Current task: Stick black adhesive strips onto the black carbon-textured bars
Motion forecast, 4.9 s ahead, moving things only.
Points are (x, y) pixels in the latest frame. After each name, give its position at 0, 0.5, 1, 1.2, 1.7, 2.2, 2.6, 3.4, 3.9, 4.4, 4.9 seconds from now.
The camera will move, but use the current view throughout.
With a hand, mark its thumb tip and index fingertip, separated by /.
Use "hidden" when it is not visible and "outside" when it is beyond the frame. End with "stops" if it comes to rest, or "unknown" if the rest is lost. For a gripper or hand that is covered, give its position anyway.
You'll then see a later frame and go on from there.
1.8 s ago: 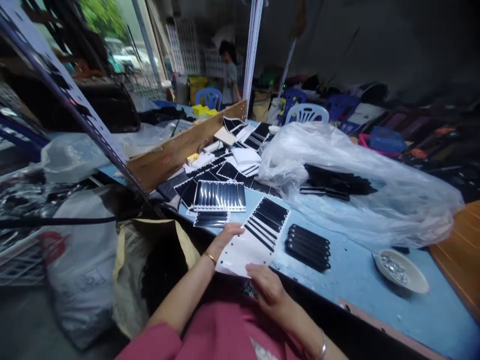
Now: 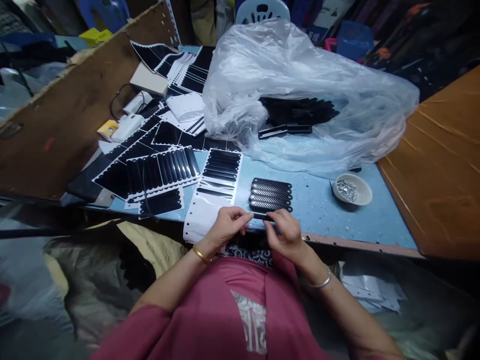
black adhesive strip: (259, 215) (267, 218) (292, 208) (276, 207) (265, 214) stops
black carbon-textured bar: (270, 210) (270, 210) (270, 210) (268, 210) (264, 218) (262, 218) stops
left hand: (254, 215)/(248, 225) (262, 212)/(256, 219) (248, 208)/(249, 203) (251, 208)/(253, 204) stops
right hand: (267, 220)/(263, 216) (278, 223)/(275, 223) (299, 213)/(297, 210) (291, 212)/(289, 210) (280, 219)/(277, 217) (275, 217)/(270, 215) stops

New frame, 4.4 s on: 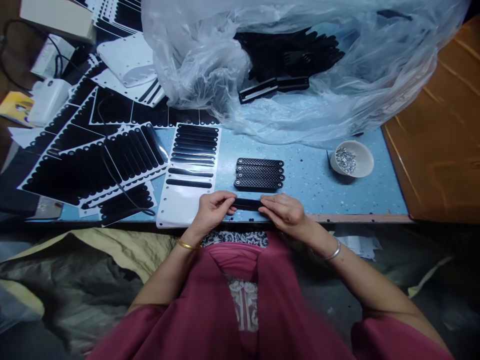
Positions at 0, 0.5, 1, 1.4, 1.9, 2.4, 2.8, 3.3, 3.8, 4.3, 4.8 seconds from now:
white backing sheet with black strips: (190, 175) (190, 175) (190, 175) (190, 175) (190, 175) (190, 175) (190, 175) (192, 200) (191, 217) (193, 181) (190, 177)
black adhesive strip: (189, 183) (189, 183) (189, 183) (189, 183) (189, 183) (189, 183) (189, 183) (189, 183) (190, 207) (237, 143) (236, 201)
black adhesive strip: (191, 172) (191, 172) (191, 172) (191, 172) (191, 172) (191, 172) (191, 172) (191, 172) (185, 199) (194, 172) (192, 170)
left hand: (238, 199)/(237, 198) (238, 198)/(237, 198) (238, 198)/(237, 198) (239, 200)/(237, 199) (246, 198)/(236, 203) (246, 201)/(242, 205) (147, 220)/(144, 236) (169, 240)/(173, 234) (166, 231)/(171, 223) (162, 194)/(161, 176) (231, 202)/(227, 207)
right hand: (263, 209)/(257, 204) (262, 208)/(259, 205) (266, 209)/(263, 204) (286, 206)/(286, 201) (275, 197)/(274, 205) (267, 192)/(271, 206) (241, 223)/(232, 221) (182, 236)/(179, 225) (180, 220)/(174, 219) (221, 136)/(216, 145) (237, 209)/(234, 201)

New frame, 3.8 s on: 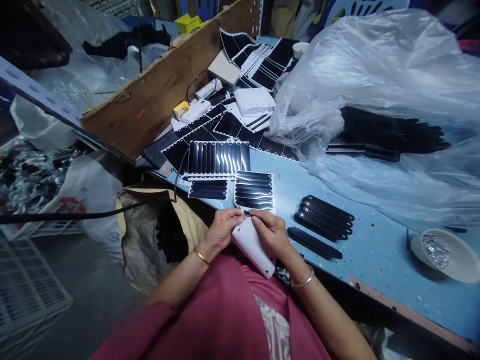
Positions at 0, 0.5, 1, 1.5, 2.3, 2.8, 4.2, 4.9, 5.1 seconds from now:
white backing sheet with black strips: (254, 220) (259, 192) (260, 188) stops
black adhesive strip: (253, 212) (325, 181) (301, 227) (331, 231) (319, 228) (311, 226) stops
black adhesive strip: (253, 204) (262, 186) (266, 184) stops
left hand: (247, 220)/(247, 216) (238, 191)/(243, 178) (314, 224)/(302, 227) (311, 214)/(305, 212) (298, 219)/(303, 211) (300, 218)/(304, 214) (305, 213)/(304, 215) stops
right hand: (254, 218)/(248, 215) (337, 173)/(322, 177) (310, 234)/(309, 226) (356, 247)/(351, 242) (347, 241)/(342, 235) (334, 233)/(327, 228) (331, 233)/(326, 227) (332, 236)/(326, 226) (334, 238)/(330, 227)

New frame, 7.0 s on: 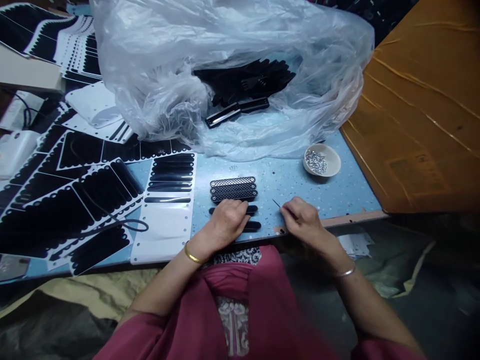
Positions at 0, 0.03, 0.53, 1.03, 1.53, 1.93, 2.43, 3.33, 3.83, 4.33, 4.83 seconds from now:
black adhesive strip: (250, 209) (250, 209) (250, 209) (250, 209) (250, 209) (250, 209) (250, 209) (250, 209) (250, 209) (248, 212) (241, 213)
thin dark metal pick: (278, 205) (278, 205) (268, 218) (263, 215) (262, 215) (261, 214) (260, 213) (284, 196) (294, 196) stops
left hand: (248, 216)/(249, 213) (249, 216)/(249, 213) (252, 213)/(248, 215) (252, 213)/(247, 215) (252, 212)/(247, 215) (251, 212)/(247, 216) (250, 212)/(247, 216) (252, 211)/(247, 216) (253, 212)/(247, 216) (244, 216)/(244, 216) (231, 216)/(231, 220)
right hand: (283, 208)/(283, 215) (283, 211)/(283, 218) (271, 217)/(269, 224) (267, 216)/(263, 223) (266, 216)/(265, 226) (266, 216)/(262, 226) (262, 211)/(262, 221) (286, 200)/(279, 199) (271, 204)/(270, 209) (252, 207)/(258, 212) (248, 210)/(255, 216)

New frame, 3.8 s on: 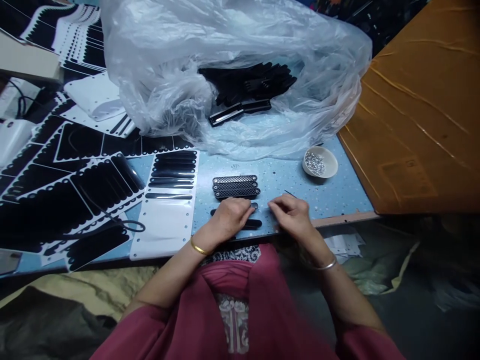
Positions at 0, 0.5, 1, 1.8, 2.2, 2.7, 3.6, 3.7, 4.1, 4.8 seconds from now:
white backing sheet with black strips: (167, 204) (167, 204) (167, 204) (167, 204) (167, 204) (167, 204) (171, 207) (175, 209) (185, 221) (178, 234)
black adhesive strip: (253, 206) (249, 210) (242, 211) (244, 211) (244, 211) (245, 211) (233, 213) stops
black adhesive strip: (169, 196) (169, 196) (169, 196) (169, 196) (169, 196) (169, 196) (171, 197) (175, 203) (188, 222) (185, 241)
left hand: (254, 209)/(248, 213) (246, 213)/(246, 213) (233, 213)/(232, 217) (233, 213)/(232, 217) (234, 213)/(233, 216) (233, 213)/(234, 215) (164, 232)/(155, 214) (174, 251)/(165, 230) (147, 265)/(150, 264) (159, 264)/(164, 255)
right hand: (272, 202)/(270, 207) (254, 205)/(259, 210) (251, 207)/(257, 213) (255, 207)/(260, 212) (255, 207)/(260, 212) (257, 207)/(260, 212) (213, 252)/(214, 261) (212, 239)/(213, 248) (177, 255)/(173, 242) (170, 256)/(165, 249)

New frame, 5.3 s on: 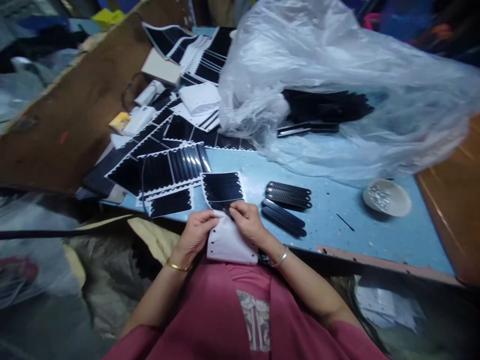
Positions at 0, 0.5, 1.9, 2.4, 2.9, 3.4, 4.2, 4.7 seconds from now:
white backing sheet with black strips: (228, 217) (221, 185) stops
black adhesive strip: (229, 213) (353, 189) (304, 209) (298, 200) (287, 204) stops
left hand: (225, 222)/(225, 218) (214, 171)/(213, 162) (266, 203)/(268, 196) (270, 200)/(272, 195) (270, 203)/(274, 198) (271, 203)/(275, 199) (273, 201)/(274, 198) (272, 194)/(273, 200)
right hand: (230, 210)/(228, 218) (384, 177)/(370, 184) (320, 221)/(316, 217) (317, 208)/(314, 204) (306, 208)/(301, 205) (305, 208)/(300, 204) stops

